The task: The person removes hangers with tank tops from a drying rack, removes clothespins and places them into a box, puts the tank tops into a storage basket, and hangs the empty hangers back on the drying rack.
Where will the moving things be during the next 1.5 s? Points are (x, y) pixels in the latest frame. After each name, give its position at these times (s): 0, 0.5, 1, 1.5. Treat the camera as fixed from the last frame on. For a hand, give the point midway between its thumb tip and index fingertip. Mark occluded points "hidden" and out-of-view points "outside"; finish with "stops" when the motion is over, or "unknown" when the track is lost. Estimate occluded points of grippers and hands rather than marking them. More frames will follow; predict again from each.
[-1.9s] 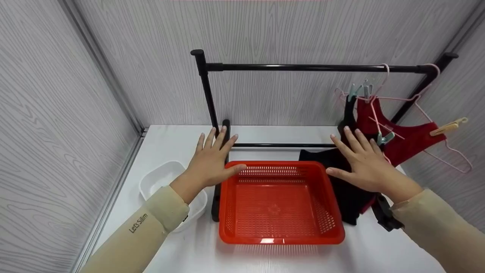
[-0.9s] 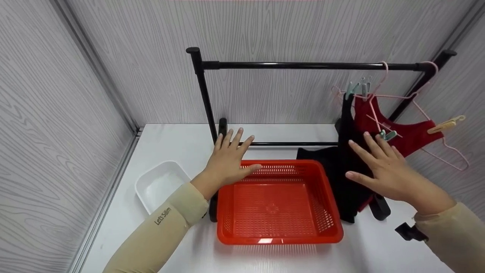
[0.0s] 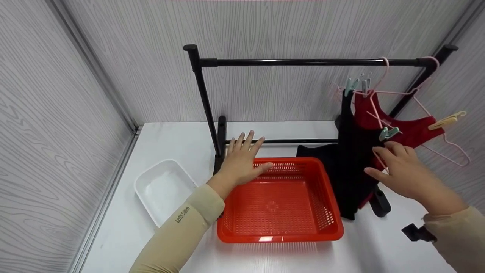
right hand: (364, 156) (380, 146) (376, 139) (375, 143)

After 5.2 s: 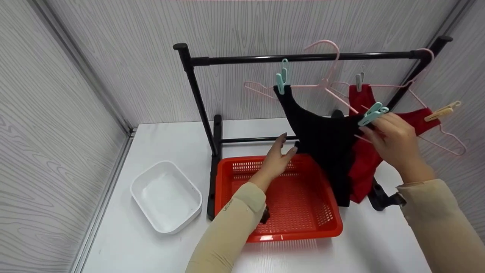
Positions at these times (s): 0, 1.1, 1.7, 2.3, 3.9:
pink wire hanger: (324, 86) (308, 90) (310, 92) stops
black tank top: (324, 143) (314, 143) (313, 142) (307, 141) (298, 152)
teal clothespin: (281, 80) (264, 86) (267, 86) (268, 80) (267, 84)
teal clothespin: (373, 114) (357, 116) stops
left hand: (287, 136) (303, 146) (292, 138) (284, 125) (256, 155)
right hand: (359, 122) (343, 125) stops

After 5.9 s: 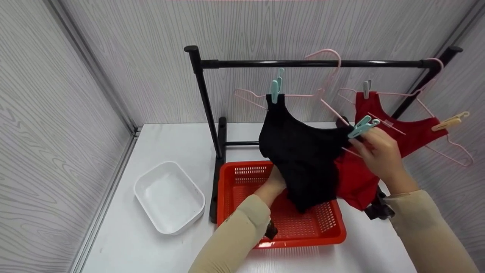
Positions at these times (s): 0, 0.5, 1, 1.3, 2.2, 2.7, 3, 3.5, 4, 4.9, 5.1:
pink wire hanger: (320, 97) (328, 91) (330, 88) (328, 89) (317, 96) (311, 102) (305, 107) (305, 108) (301, 112) (296, 115) (296, 116)
black tank top: (303, 155) (300, 149) (301, 146) (299, 152) (300, 158) (294, 162) (291, 164) (287, 167) (286, 170) stops
teal clothespin: (276, 89) (280, 82) (282, 79) (279, 79) (271, 89) (266, 97) (263, 102) (263, 103) (260, 108) (256, 111) (256, 110)
teal clothespin: (363, 127) (370, 124) (370, 123) (368, 123) (359, 126) (353, 129) (350, 132) (349, 134) (346, 136) (342, 137) (342, 138)
right hand: (348, 134) (353, 132) (353, 131) (351, 130) (343, 135) (339, 137) (337, 140) (336, 142) (334, 144) (331, 145) (330, 146)

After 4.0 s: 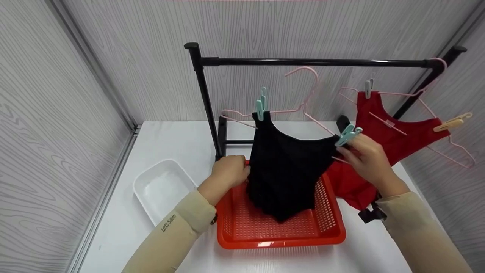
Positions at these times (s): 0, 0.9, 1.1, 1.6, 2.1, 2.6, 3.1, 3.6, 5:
pink wire hanger: (302, 111) (297, 114) (297, 115) (299, 115) (298, 118) (297, 120) stops
teal clothespin: (261, 107) (257, 110) (257, 109) (258, 109) (259, 113) (256, 114) (253, 112) (242, 115) (181, 171)
teal clothespin: (347, 136) (343, 137) (343, 138) (344, 138) (344, 141) (343, 142) stops
left hand: (243, 164) (250, 100) (253, 97) (256, 103) (257, 109) (254, 108) (251, 109) (241, 116) (183, 168)
right hand: (335, 143) (331, 144) (331, 145) (332, 145) (332, 148) (331, 150) stops

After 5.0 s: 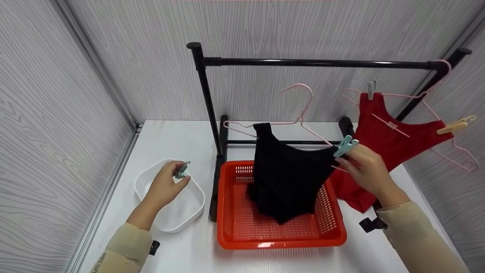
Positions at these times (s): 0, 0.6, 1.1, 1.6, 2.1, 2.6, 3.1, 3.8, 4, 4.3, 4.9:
pink wire hanger: (300, 123) (300, 123) (298, 125) (296, 126) (296, 127) (295, 127) (294, 127) (290, 128) stops
teal clothespin: (182, 171) (178, 192) (179, 199) (181, 198) (183, 201) (176, 205) stops
teal clothespin: (346, 146) (345, 147) (343, 148) (342, 149) (341, 150) (340, 149) (339, 150) (336, 149) stops
left hand: (184, 168) (180, 189) (181, 197) (183, 199) (183, 200) (187, 190) (197, 171) (226, 148) (240, 143) (262, 133) (304, 133)
right hand: (334, 154) (333, 154) (331, 156) (331, 156) (330, 156) (328, 157) (328, 157) (325, 157) stops

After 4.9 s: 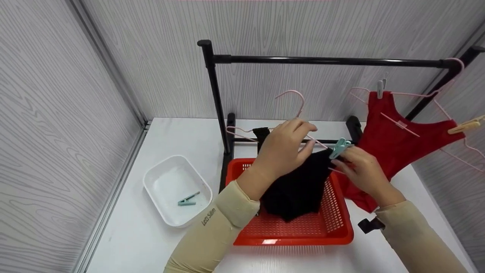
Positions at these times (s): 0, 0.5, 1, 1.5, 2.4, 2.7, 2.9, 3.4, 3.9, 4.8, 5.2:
pink wire hanger: (297, 124) (294, 127) (290, 131) (290, 133) (290, 133) (290, 133) (287, 135) (288, 134) (293, 130) stops
teal clothespin: (340, 149) (339, 149) (337, 149) (337, 149) (337, 153) (336, 151) (336, 148) (328, 141) (314, 140) (259, 148) (231, 158)
left hand: (312, 131) (331, 137) (335, 143) (335, 145) (338, 148) (337, 147) (336, 144) (329, 137) (315, 136) (258, 143) (230, 152)

